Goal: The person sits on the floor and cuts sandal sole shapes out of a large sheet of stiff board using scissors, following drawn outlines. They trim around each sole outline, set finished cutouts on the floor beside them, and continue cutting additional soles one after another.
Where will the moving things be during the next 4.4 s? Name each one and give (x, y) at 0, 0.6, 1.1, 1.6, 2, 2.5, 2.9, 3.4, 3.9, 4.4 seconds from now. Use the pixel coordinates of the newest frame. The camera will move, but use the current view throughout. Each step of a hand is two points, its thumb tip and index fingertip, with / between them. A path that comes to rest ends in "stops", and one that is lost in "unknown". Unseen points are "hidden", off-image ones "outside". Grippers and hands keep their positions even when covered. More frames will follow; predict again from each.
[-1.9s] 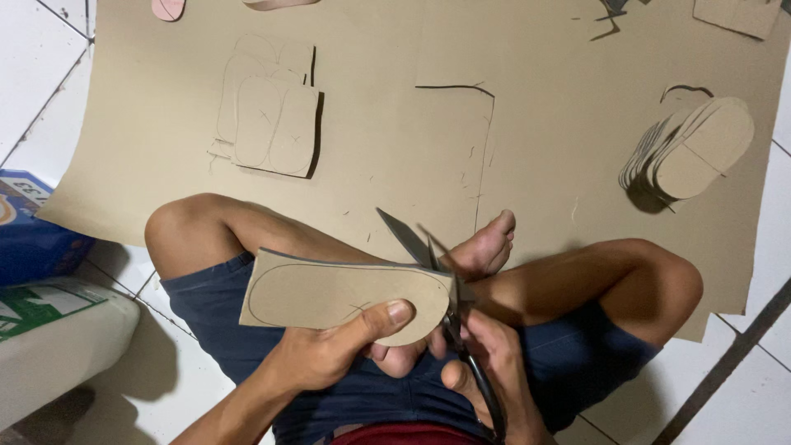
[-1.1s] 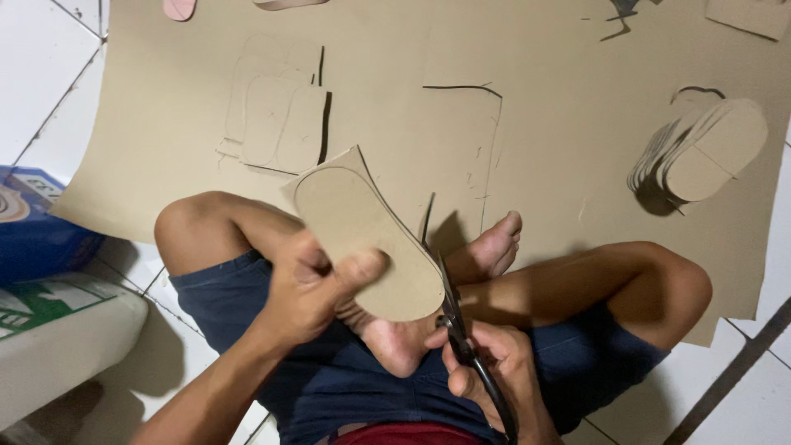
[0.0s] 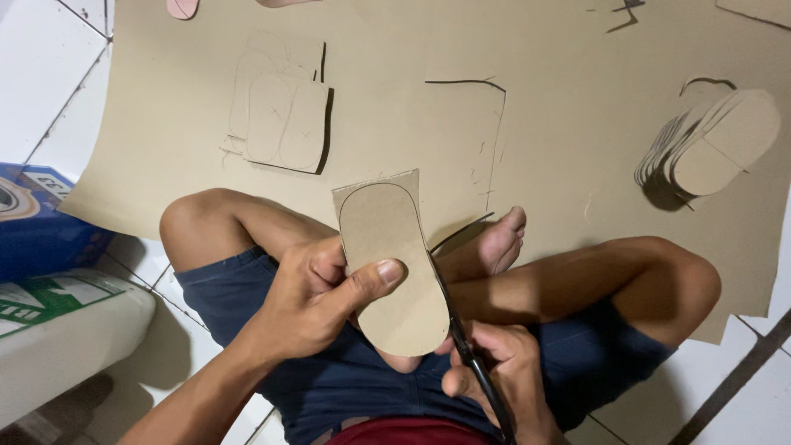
black-handled scissors: (456, 328) (473, 334) (465, 308) (467, 326) (462, 326) (452, 323) (450, 325) (465, 313) (457, 318) (457, 319)
tan sole cutout with grey back: (392, 266) (419, 304) (431, 331) (431, 350) (419, 359) (388, 364) (367, 358) (367, 293) (364, 309) (358, 304)
left hand: (387, 268)/(407, 272) (417, 295)/(430, 313) (413, 291)/(437, 287) (418, 297)/(454, 282) (417, 310)/(439, 311) (412, 315)/(423, 328) (403, 321)/(401, 335) (407, 289)/(412, 270) (407, 289)/(431, 254) (405, 293)/(419, 302)
right hand: (438, 380)/(446, 354) (441, 361)/(447, 337) (454, 347)/(450, 331) (439, 358)/(428, 341) (450, 358)/(436, 327) (433, 364)/(427, 333) (436, 376)/(442, 356) (442, 353)/(442, 335) (457, 362)/(437, 322) (458, 370)/(437, 327)

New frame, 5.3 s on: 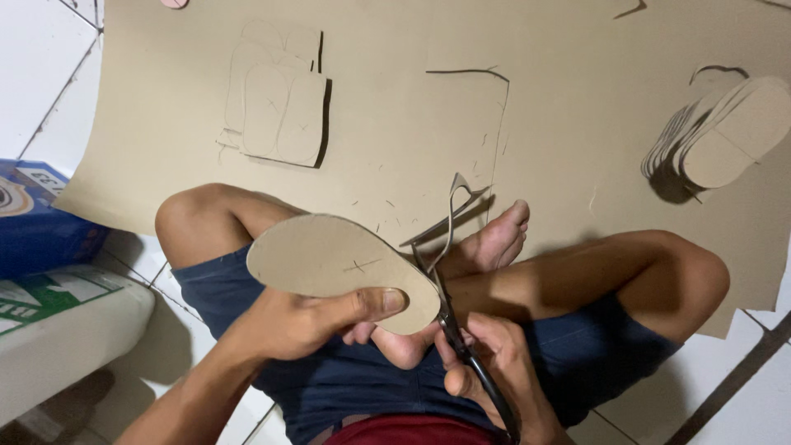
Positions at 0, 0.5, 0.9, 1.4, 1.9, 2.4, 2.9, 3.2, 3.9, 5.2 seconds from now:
black-handled scissors: (447, 321) (446, 322) (465, 312) (494, 288) (483, 321) (556, 263) (578, 263) outside (512, 249) (501, 262)
tan sole cutout with grey back: (346, 269) (352, 265) (349, 251) (433, 270) (440, 279) (445, 255) (529, 239) outside (581, 94) (581, 94)
tan sole cutout with grey back: hidden hidden (441, 182) (441, 182) (441, 182) (441, 182) (441, 182) (439, 170) (374, 187) (422, 253)
left hand: (394, 296)/(399, 296) (392, 302)/(398, 299) (391, 276)/(393, 271) (417, 265)/(435, 254) (424, 271)/(443, 261) (437, 259)/(448, 241) (468, 246)/(492, 192) (438, 210)/(438, 169) (357, 187)/(388, 155) (408, 230)/(410, 203)
right hand: (438, 379)/(445, 344) (450, 390)/(443, 350) (451, 351)/(450, 345) (469, 315)/(459, 311) (455, 318)/(455, 314) (539, 268)/(522, 281) (544, 267)/(547, 277) (740, 255)/(722, 257) (494, 257)/(494, 247) (482, 298)/(479, 307)

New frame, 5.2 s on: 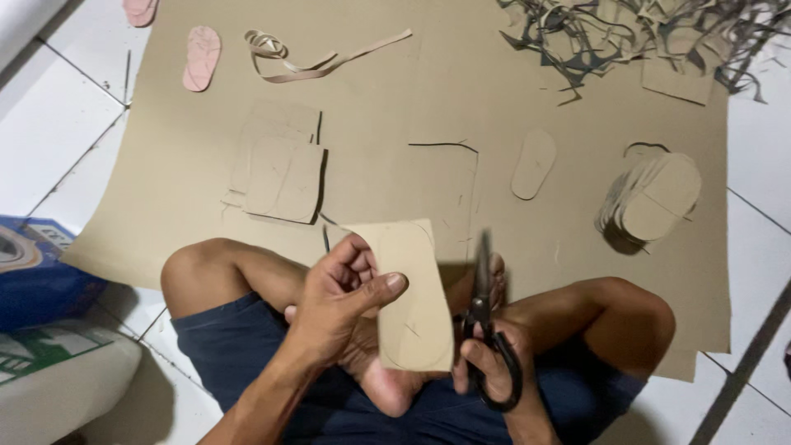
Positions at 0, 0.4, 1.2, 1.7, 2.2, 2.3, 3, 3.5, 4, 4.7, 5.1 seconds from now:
black-handled scissors: (481, 309) (472, 325) (452, 360) (446, 355) (439, 357) (442, 360) (425, 358) (439, 338) (441, 340) (443, 348) (438, 353)
tan sole cutout with grey back: (408, 297) (422, 341) (410, 372) (393, 390) (371, 397) (372, 401) (327, 379) (342, 314) (343, 320) (345, 307) (348, 289)
left hand: (395, 277)/(396, 253) (406, 297)/(414, 299) (401, 313)/(409, 328) (405, 323)/(373, 365) (409, 336)/(345, 366) (409, 343)/(333, 359) (391, 336)/(323, 320) (408, 319)/(409, 311) (399, 314)/(409, 328) (403, 326)/(405, 340) (398, 325)/(405, 327)
right hand: (465, 344)/(463, 354) (451, 336)/(451, 322) (444, 376)/(440, 360) (433, 388)/(424, 369) (422, 395)/(423, 370) (429, 397)/(423, 356) (417, 408)/(416, 384) (421, 374)/(420, 344) (432, 385)/(432, 369) (444, 401)/(430, 368) (441, 408)/(433, 381)

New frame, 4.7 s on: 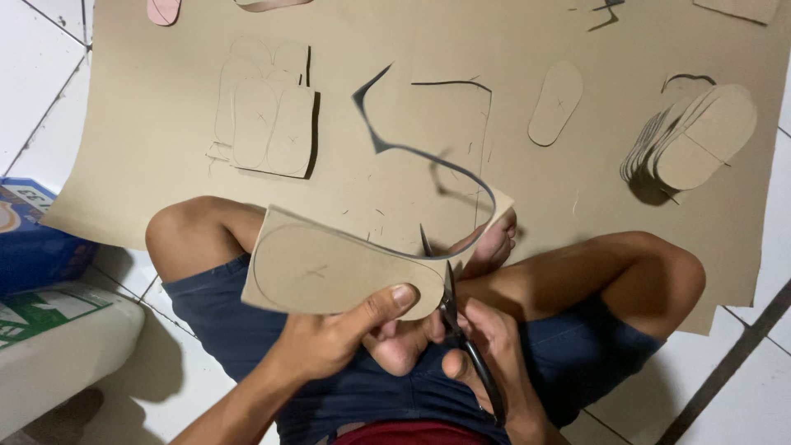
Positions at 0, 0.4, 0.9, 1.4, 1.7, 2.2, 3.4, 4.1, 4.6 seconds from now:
black-handled scissors: (449, 311) (444, 316) (436, 319) (447, 327) (455, 337) (471, 363) (456, 331) (446, 329) (440, 328)
tan sole cutout with grey back: (342, 272) (344, 253) (349, 250) (380, 258) (387, 269) (403, 294) (411, 352) (381, 360) (348, 345)
left hand: (405, 291)/(408, 305) (400, 291)/(408, 292) (388, 303)/(386, 307) (382, 279)/(402, 286) (392, 285)/(405, 301) (402, 290)/(421, 291) (398, 310)/(417, 310) (391, 317)/(413, 314) (378, 302)/(387, 311)
right hand: (450, 367)/(435, 330) (447, 374)/(438, 342) (443, 391)/(445, 362) (427, 354)/(424, 321) (423, 353)/(424, 333) (439, 367)/(436, 346) (442, 356)/(433, 324) (425, 365)/(430, 345) (426, 373)/(428, 356)

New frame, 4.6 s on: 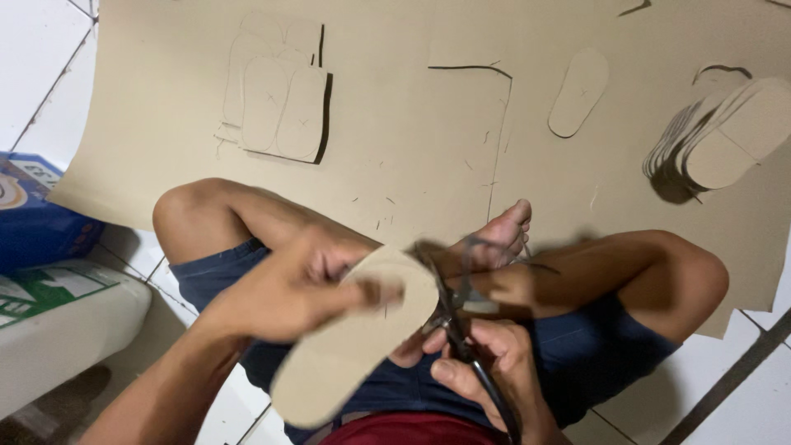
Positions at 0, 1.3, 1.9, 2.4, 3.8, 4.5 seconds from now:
black-handled scissors: (449, 321) (453, 319) (458, 322) (447, 323) (486, 279) (477, 337)
tan sole cutout with grey back: (356, 336) (343, 283) (354, 291) (355, 283) (426, 275) (425, 266)
left hand: (387, 294)/(396, 303) (392, 286)/(412, 280) (400, 304)/(411, 296) (390, 314)/(405, 299) (379, 254)/(371, 204) (409, 269)/(425, 251)
right hand: (433, 366)/(435, 349) (451, 379)/(438, 345) (457, 380)/(440, 334) (445, 387)/(446, 355) (447, 312)/(463, 317) (443, 323)/(443, 309)

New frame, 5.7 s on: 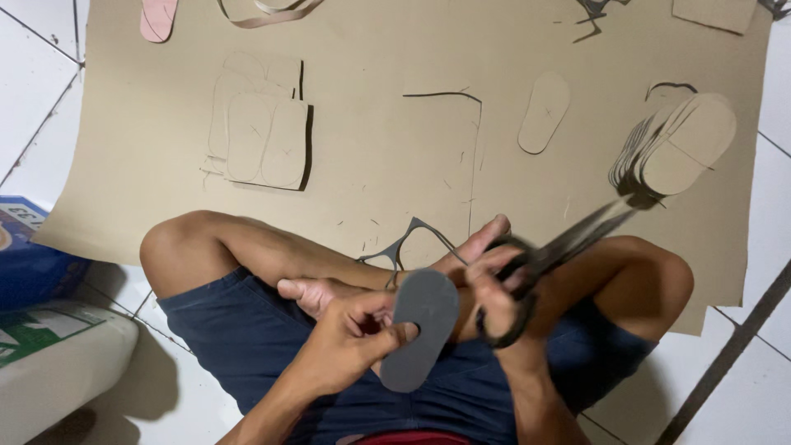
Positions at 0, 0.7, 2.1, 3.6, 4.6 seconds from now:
black-handled scissors: (536, 262) (538, 235) (478, 288) (507, 285) (514, 210)
tan sole cutout with grey back: (419, 330) (411, 246) (413, 278) (440, 266) hidden
thin board offcut strip: (414, 231) (414, 231) (414, 231) hidden (458, 270)
left hand: (407, 331)/(418, 318) (380, 262)/(376, 243) (409, 244)/(410, 234) (429, 261)/(434, 241) (452, 225)/(451, 223)
right hand: (481, 267)/(481, 265) (508, 260)/(490, 248) (438, 311)/(447, 295) (468, 299)/(461, 295) (496, 214)/(502, 193)

